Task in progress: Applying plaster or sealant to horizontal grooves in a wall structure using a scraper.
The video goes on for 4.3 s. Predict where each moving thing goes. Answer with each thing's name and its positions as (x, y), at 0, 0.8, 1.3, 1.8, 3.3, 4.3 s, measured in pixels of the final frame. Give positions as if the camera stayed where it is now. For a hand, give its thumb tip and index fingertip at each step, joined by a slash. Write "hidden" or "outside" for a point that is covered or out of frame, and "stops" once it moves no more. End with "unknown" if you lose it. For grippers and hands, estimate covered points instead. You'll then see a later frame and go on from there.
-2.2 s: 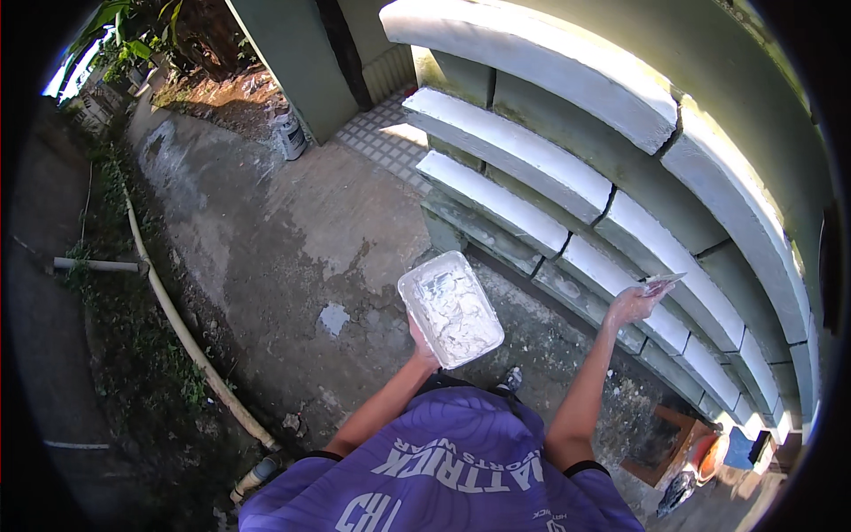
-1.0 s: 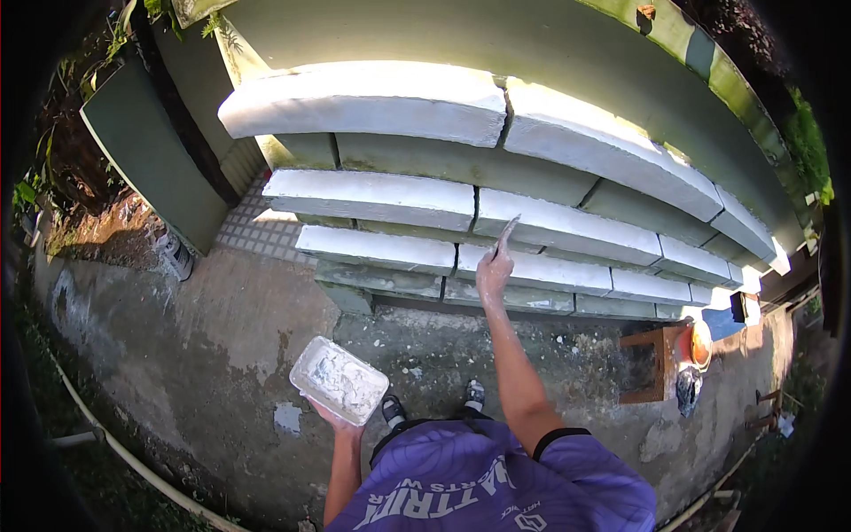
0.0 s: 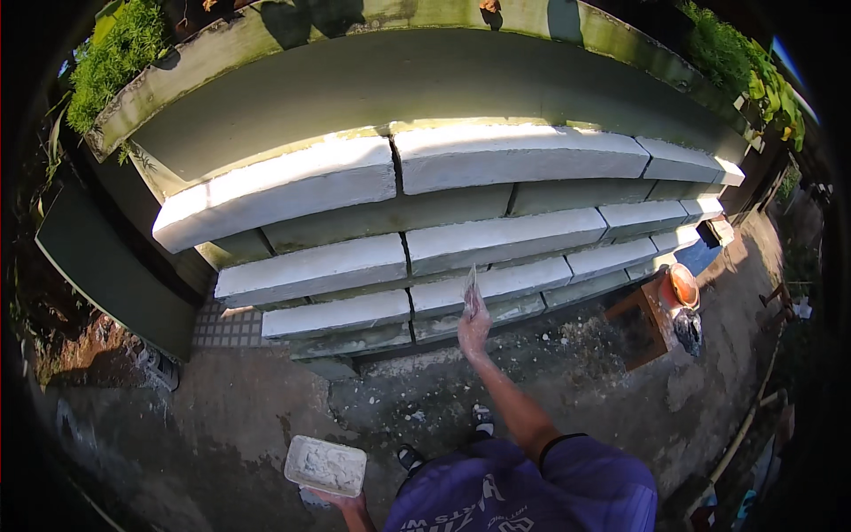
rectangular plastic tray of white plaster: hidden hidden (480, 422) (584, 399) (648, 316) (649, 308)
red plastic scraper: (472, 293) (432, 365) (529, 397) (630, 378) (653, 313) (653, 297)
right hand: (468, 311)/(475, 284) (437, 372)/(445, 354) (527, 409)/(540, 379) (627, 377)/(639, 359) (672, 292)/(665, 293) (674, 292)/(670, 292)

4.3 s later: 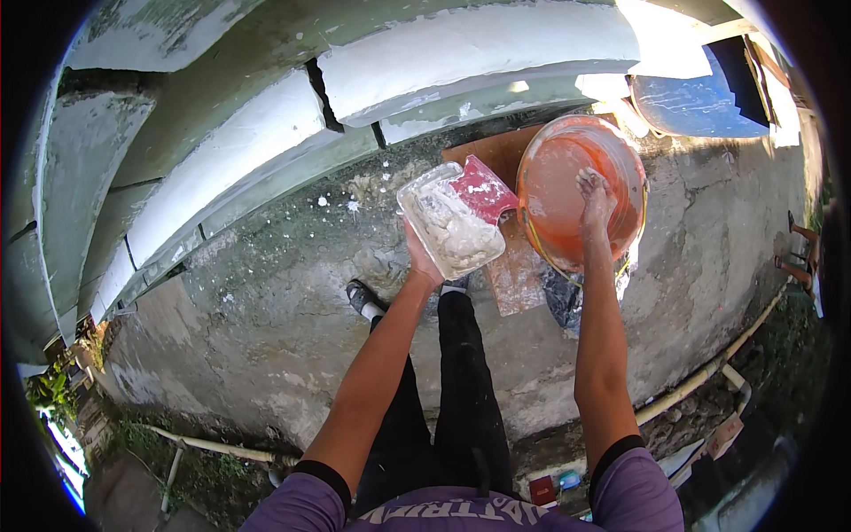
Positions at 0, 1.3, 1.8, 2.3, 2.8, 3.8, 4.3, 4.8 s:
rectangular plastic tray of white plaster: (449, 222) (377, 275) (240, 361) (184, 433) (169, 425) (138, 411) (137, 417) (137, 418)
red plastic scraper: (481, 190) (369, 295) (208, 409) (159, 460) (163, 467) (120, 430) (126, 442) (127, 444)
left hand: (396, 213)/(439, 201) (313, 278)/(368, 241) (219, 382)/(226, 339) (188, 449)/(169, 414) (180, 448)/(166, 416) (147, 433)/(136, 405) stops
right hand: (586, 177)/(578, 172) (382, 307)/(348, 265) (213, 414)/(192, 395) (156, 459)/(146, 449) (161, 466)/(158, 461) (118, 429)/(118, 428) (126, 443)/(124, 439) (127, 445)/(124, 440)

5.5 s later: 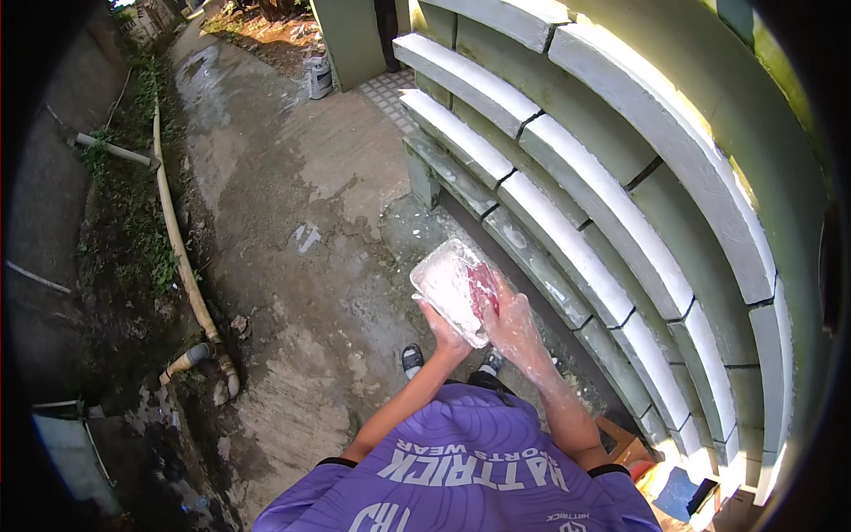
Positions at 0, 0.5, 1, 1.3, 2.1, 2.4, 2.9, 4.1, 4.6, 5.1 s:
red plastic scraper: (481, 289) (473, 288) (460, 297) (492, 284) (493, 286) (461, 304) (461, 305) (466, 291) (458, 307) (457, 298)
left hand: (413, 297)/(444, 267) (416, 305)/(439, 274) (420, 301)/(451, 278) stops
right hand: (488, 299)/(489, 269) (474, 307)/(480, 274) (476, 311)/(471, 284) (500, 298)/(497, 273) (496, 303)/(493, 279) (474, 315)/(469, 292) (475, 318)/(469, 295) (481, 312)/(477, 287) (476, 317)/(462, 297) (476, 311)/(471, 296)

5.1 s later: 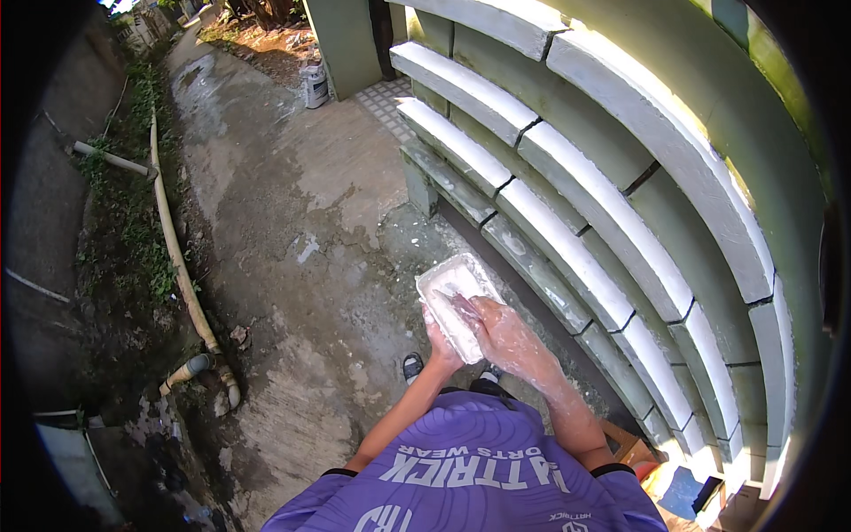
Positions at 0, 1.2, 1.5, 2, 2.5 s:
rectangular plastic tray of white plaster: (460, 306) (514, 362) (542, 409) (583, 493) (605, 521)
red plastic scraper: (460, 307) (533, 373) (562, 427) (603, 528) outside
left hand: (421, 303)/(457, 286) (475, 342)/(509, 339) (514, 388)/(544, 388) (571, 477)/(591, 474) (612, 504)/(616, 508)
right hand: (479, 320)/(473, 305) (533, 398)/(539, 385) (559, 457)/(567, 447) outside outside

